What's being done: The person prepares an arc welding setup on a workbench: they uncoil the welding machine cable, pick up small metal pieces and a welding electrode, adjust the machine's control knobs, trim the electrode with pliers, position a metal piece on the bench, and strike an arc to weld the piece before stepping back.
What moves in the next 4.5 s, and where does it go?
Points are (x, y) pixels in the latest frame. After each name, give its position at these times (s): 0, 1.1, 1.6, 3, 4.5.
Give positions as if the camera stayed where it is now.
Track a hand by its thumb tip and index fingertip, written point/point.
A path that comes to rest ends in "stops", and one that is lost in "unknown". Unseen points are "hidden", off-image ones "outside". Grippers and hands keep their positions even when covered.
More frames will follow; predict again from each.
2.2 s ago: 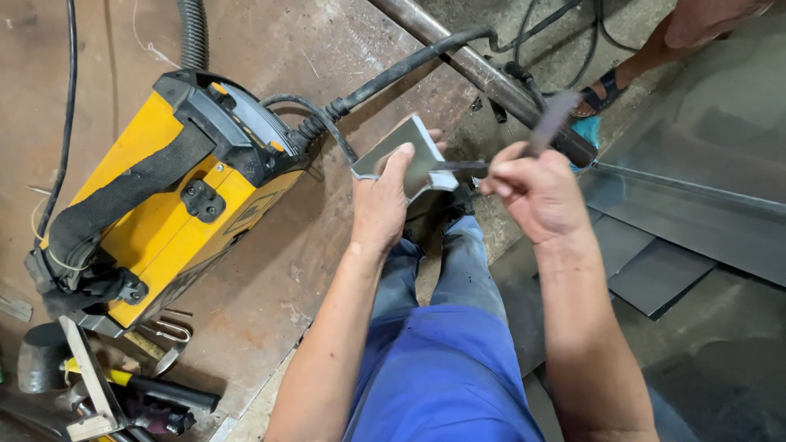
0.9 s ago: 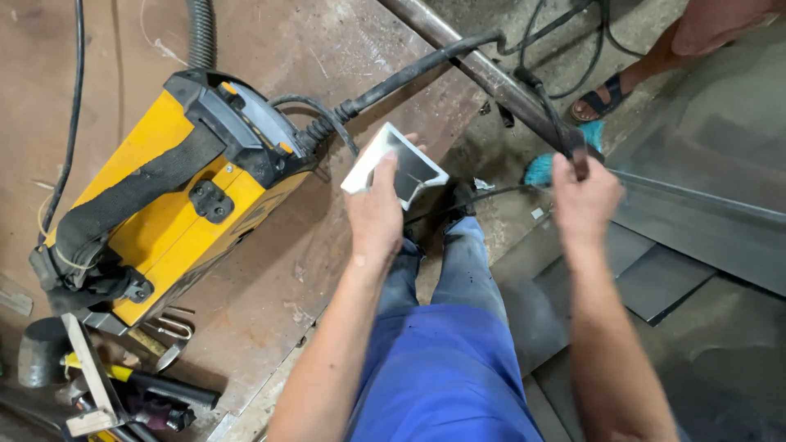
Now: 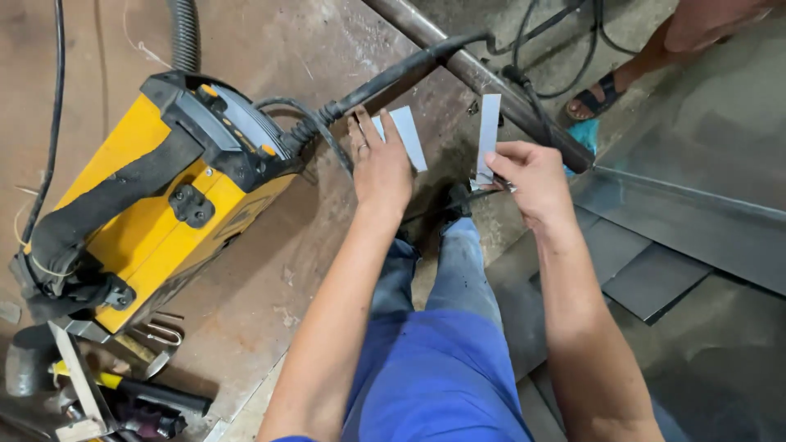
notched sheet metal plate: (398, 138) (393, 139) (410, 127) (414, 128) (408, 131)
narrow sheet metal strip: (488, 138) (429, 135) (440, 137) (439, 141) (413, 144)
left hand: (390, 158)/(378, 107) (428, 178)/(420, 140) (426, 160)/(421, 141) (420, 154)/(417, 135) (422, 177)/(419, 150)
right hand: (493, 151)/(486, 147) (436, 152)/(437, 129) (440, 153)/(452, 138) (428, 167)/(440, 167) (442, 148)/(453, 107)

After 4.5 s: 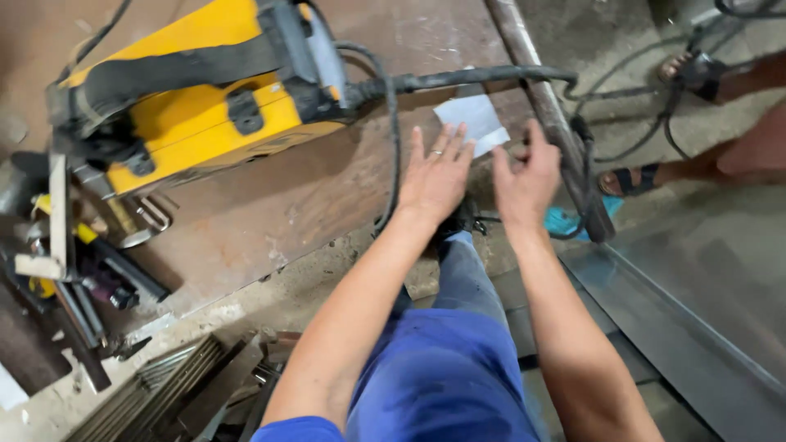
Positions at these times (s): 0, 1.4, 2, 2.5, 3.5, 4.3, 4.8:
left hand: (455, 168)/(467, 141) (166, 107)/(134, 100) outside (105, 166)/(109, 170) (191, 156)/(155, 137) (161, 167)/(109, 121) (232, 133)/(178, 71)
right hand: (489, 152)/(523, 120) (466, 174)/(466, 168) (534, 111)/(550, 90) (505, 129)/(534, 92) (437, 202)/(450, 184) (492, 228)/(505, 208) (539, 140)/(560, 120)

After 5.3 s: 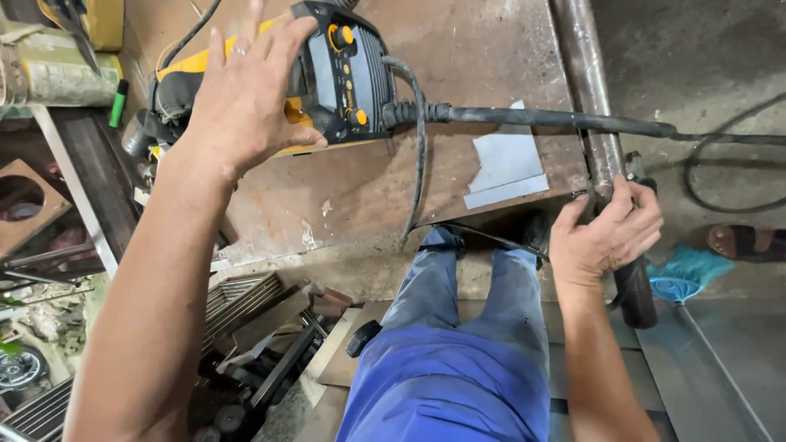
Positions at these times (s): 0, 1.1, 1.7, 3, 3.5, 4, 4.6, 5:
left hand: (314, 146)/(307, 26) (295, 25)/(282, 1) (296, 19)/outside (300, 24)/(301, 19) (299, 26)/(305, 21) (306, 24)/(310, 18) (311, 19)/(316, 8) (317, 10)/outside
right hand: (587, 199)/(618, 183) (586, 147)/(589, 153) (380, 111)/(382, 77) (398, 108)/(400, 78) (394, 103)/(403, 69) (392, 72)/(404, 46) (376, 16)/(382, 5) (433, 47)/(448, 25)

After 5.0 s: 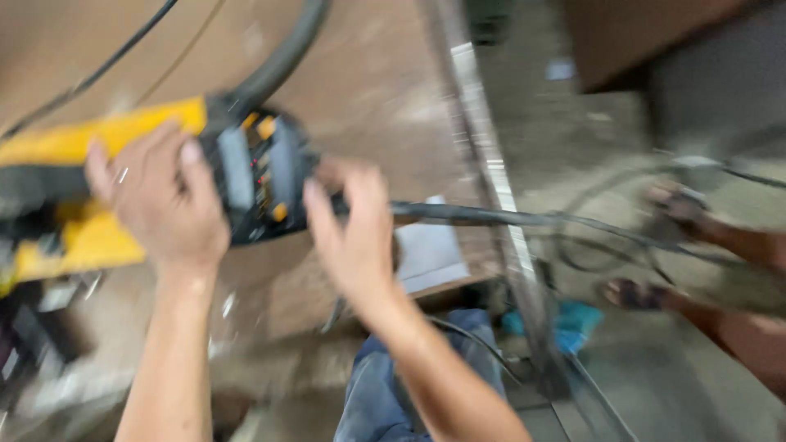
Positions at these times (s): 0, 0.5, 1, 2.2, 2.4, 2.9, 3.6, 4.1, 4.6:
welding torch: hidden hidden hidden outside outside outside outside outside (408, 429)
left hand: (188, 158)/(192, 144) (213, 137)/(189, 111) (205, 165)/(160, 136) (296, 408)/(298, 398) outside outside outside outside/(385, 434) outside/(386, 423)
right hand: (311, 190)/(325, 169) (552, 370)/(565, 359) unknown

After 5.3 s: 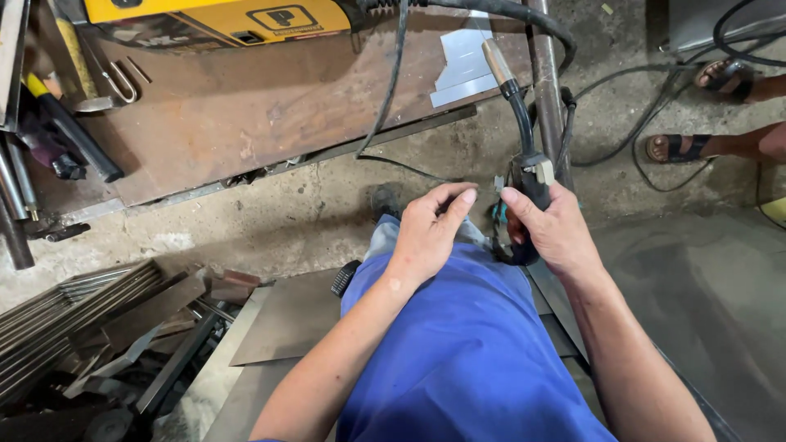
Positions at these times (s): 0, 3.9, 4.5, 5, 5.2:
welding torch: (529, 167) (217, 198) (268, 210) (258, 186) (244, 189)
left hand: (471, 197)/(473, 190) (240, 221)/(235, 220) (281, 229)/(279, 230) (206, 200)/(265, 213) (193, 201)/(255, 214)
right hand: (507, 192)/(512, 200) (555, 186)/(560, 182) (315, 201)/(315, 181) (290, 255)/(301, 240) (277, 264)/(283, 249)

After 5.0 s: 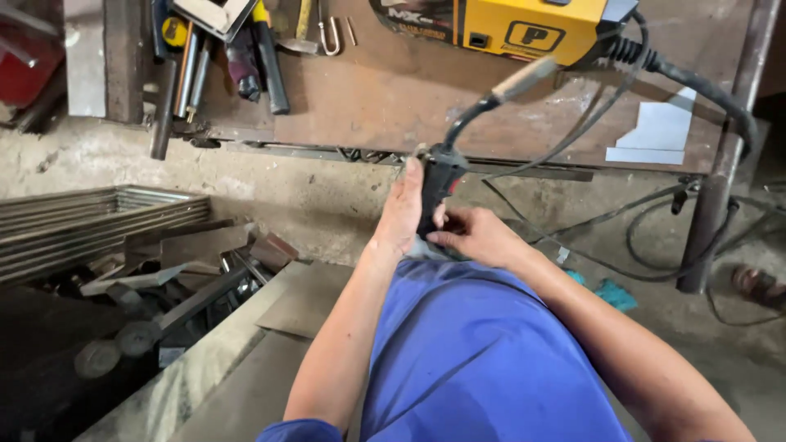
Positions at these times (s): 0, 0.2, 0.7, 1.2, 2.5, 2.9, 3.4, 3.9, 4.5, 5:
welding torch: (442, 167) (430, 165) (447, 158) (443, 133) (440, 154) (426, 156) (418, 156) (416, 162) (430, 157) (445, 163)
left hand: (409, 162)/(440, 194) (395, 159)/(432, 191) (408, 143)/(434, 139) (415, 133)/(440, 161) (412, 154)/(440, 171) (394, 154)/(429, 187) (386, 154)/(426, 186) (387, 163)/(416, 176) (409, 157)/(428, 177) (426, 166)/(439, 186)
right hand: (434, 240)/(443, 230) (422, 244)/(425, 233) (420, 238)/(432, 239) (422, 235)/(428, 219) (496, 188)/(507, 198) (527, 187)/(532, 171) (532, 173)/(541, 167) (562, 211)/(561, 191) (574, 215)/(580, 195) (579, 153)/(570, 140)

